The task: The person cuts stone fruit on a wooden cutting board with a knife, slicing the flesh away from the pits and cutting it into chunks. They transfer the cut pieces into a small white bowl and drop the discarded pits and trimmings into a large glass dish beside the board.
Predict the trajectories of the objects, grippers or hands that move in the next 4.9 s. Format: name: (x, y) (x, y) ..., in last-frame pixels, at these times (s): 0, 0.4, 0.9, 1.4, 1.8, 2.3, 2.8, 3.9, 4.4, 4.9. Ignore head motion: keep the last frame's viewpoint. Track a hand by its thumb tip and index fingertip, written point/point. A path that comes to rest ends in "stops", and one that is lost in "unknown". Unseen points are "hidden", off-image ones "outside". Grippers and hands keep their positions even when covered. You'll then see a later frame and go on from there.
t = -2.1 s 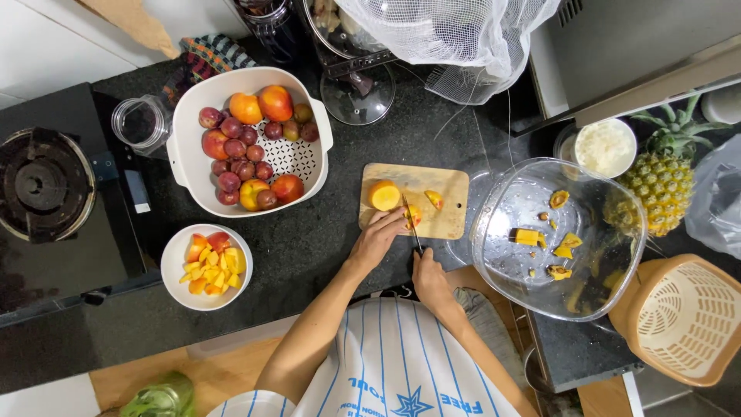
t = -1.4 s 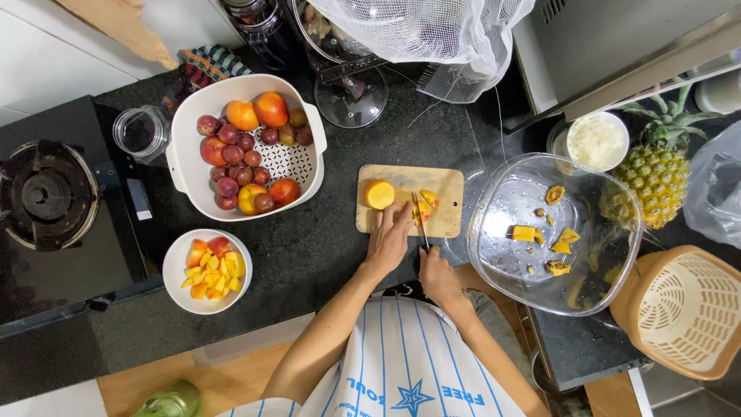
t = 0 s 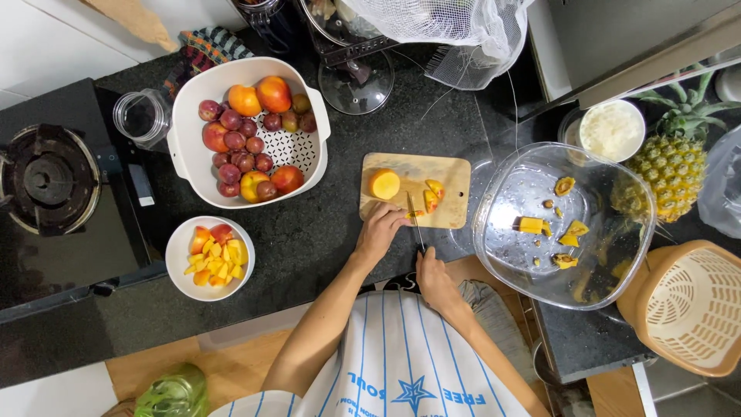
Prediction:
black-handled knife: (417, 227) (421, 229) (413, 229) (426, 223) (450, 221) (450, 218) (451, 215) (437, 174) (445, 171) (450, 170)
small fruit trimming: (409, 214) (407, 215) (406, 216) (404, 213) (445, 214) (518, 215) hidden hidden hidden hidden
left hand: (405, 222)/(404, 212) (401, 220)/(402, 214) (397, 219)/(403, 213) (399, 222)/(401, 206) (414, 220)/(410, 211) (503, 227)/(509, 208) (423, 225)/(418, 204) (418, 198)/(418, 190) stops
right hand: (419, 257)/(428, 261) (421, 259)/(428, 262) (415, 261)/(425, 261) (423, 254)/(423, 259) (442, 255)/(439, 265) (442, 258)/(435, 260) (447, 222)/(452, 207) (424, 201)/(426, 202) (429, 197)/(429, 201) (430, 199)/(430, 204)

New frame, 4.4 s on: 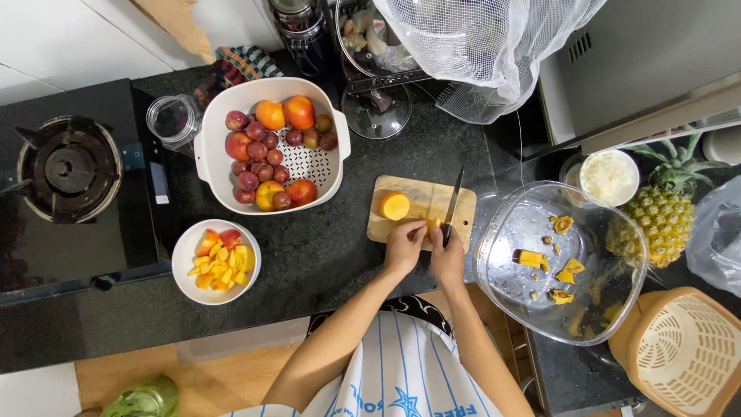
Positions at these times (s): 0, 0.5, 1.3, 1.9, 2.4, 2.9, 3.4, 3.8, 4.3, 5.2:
black-handled knife: (453, 204) (458, 204) (243, 225) (341, 219) (442, 229) (441, 232) (422, 239) (423, 238) (420, 233) (418, 226)
large nectarine piece: (395, 205) (395, 205) (395, 205) (395, 205) (398, 202) (413, 211) (408, 209) stops
bunch of diced nectarine pieces: (431, 225) (434, 225) (233, 259) hidden hidden hidden hidden hidden hidden hidden
left hand: (425, 227)/(424, 221) (426, 228)/(425, 222) (236, 271)/(234, 259) (300, 254)/(298, 247) (406, 225)/(401, 184) (420, 230)/(412, 197) (411, 228)/(402, 196) stops
right hand: (436, 227)/(435, 231) (437, 229)/(436, 234) (244, 265)/(250, 258) (332, 252)/(340, 257) (439, 263)/(440, 259) (442, 265)/(443, 259) (425, 267)/(432, 267) (426, 267)/(437, 253) (420, 264)/(429, 258) (418, 258)/(426, 260)

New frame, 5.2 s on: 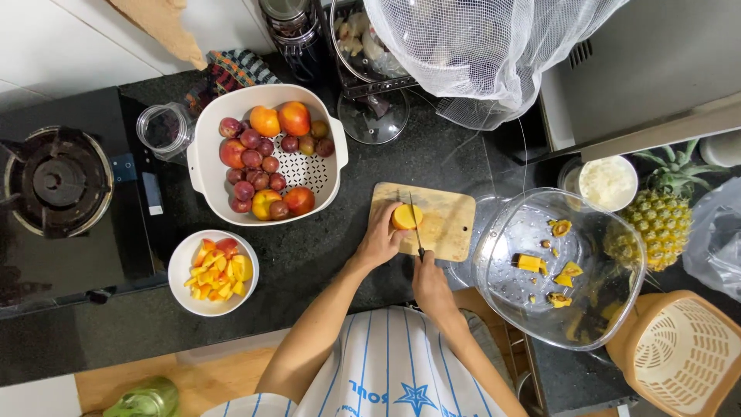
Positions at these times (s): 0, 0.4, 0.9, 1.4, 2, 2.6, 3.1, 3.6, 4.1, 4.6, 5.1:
black-handled knife: (417, 229) (419, 240) (424, 234) (415, 223) (416, 229) (418, 235) (407, 249) (404, 244) (406, 243) stops
large nectarine piece: (405, 217) (405, 216) (406, 219) (406, 215) (394, 215) (389, 225) (393, 230) stops
left hand: (406, 232)/(398, 204) (406, 230)/(398, 204) (406, 233)/(399, 205) (407, 228)/(399, 202) (387, 228)/(386, 202) (387, 238)/(393, 208) (392, 242)/(390, 215) stops
right hand: (417, 262)/(425, 264) (419, 276)/(428, 274) (423, 267)/(431, 268) (414, 257)/(421, 254) (413, 259)/(417, 264) (414, 268)/(420, 273) (405, 280)/(415, 285) (404, 275)/(412, 278) (405, 275)/(413, 283) (407, 272)/(417, 268) (412, 273)/(420, 279)

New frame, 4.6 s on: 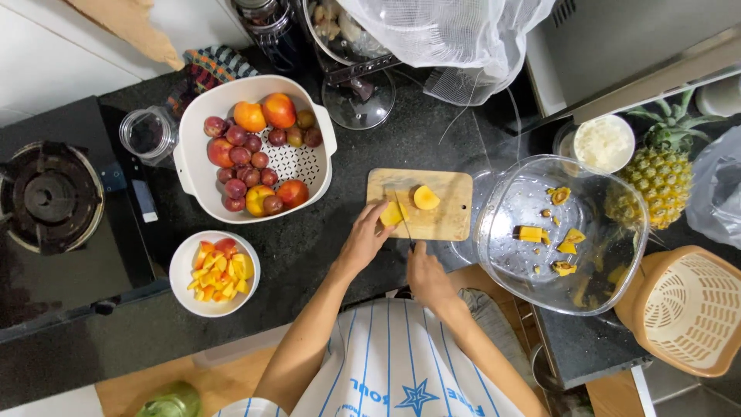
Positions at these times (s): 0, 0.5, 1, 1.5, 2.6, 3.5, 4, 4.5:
black-handled knife: (406, 225) (410, 223) (406, 221) (415, 219) (397, 223) (392, 219) (402, 228) (396, 234)
large nectarine piece: (393, 213) (394, 213) (389, 212) (386, 204) (383, 206) (372, 203) (387, 205) (382, 202)
left hand: (392, 225)/(387, 200) (393, 226)/(388, 201) (389, 224)/(384, 199) (379, 223)/(389, 195) (380, 220)/(378, 190) (371, 218)/(366, 191) (393, 220)/(377, 199) (392, 217)/(376, 193)
right hand: (409, 256)/(418, 251) (414, 256)/(423, 261) (407, 255)/(416, 255) (414, 250)/(420, 249) (400, 254)/(410, 256) (396, 250)/(406, 249) (400, 256)/(409, 262) (391, 259)/(401, 267)

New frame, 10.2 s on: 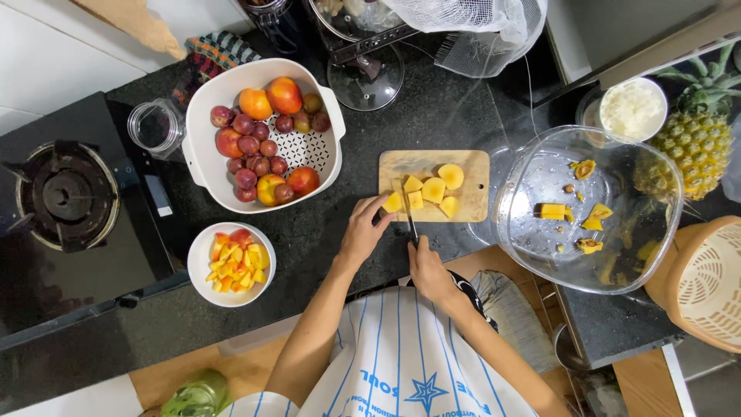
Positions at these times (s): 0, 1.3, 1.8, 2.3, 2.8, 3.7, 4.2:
black-handled knife: (409, 213) (406, 215) (407, 217) (402, 215) (409, 212) (457, 213) (460, 212)
small nectarine sliver: hidden hidden hidden (407, 212) (425, 233) stops
left hand: (393, 215)/(387, 194) (386, 213)/(389, 192) (392, 212)/(385, 187) (389, 211)/(385, 185) (400, 217)/(395, 186) (426, 242)/(428, 236) (426, 240)/(425, 238)
right hand: (409, 248)/(419, 250) (404, 249)/(414, 253) (409, 248)/(418, 249) (405, 255)/(414, 243) (407, 240)/(415, 245) (454, 248)/(454, 255) (458, 245)/(458, 254)

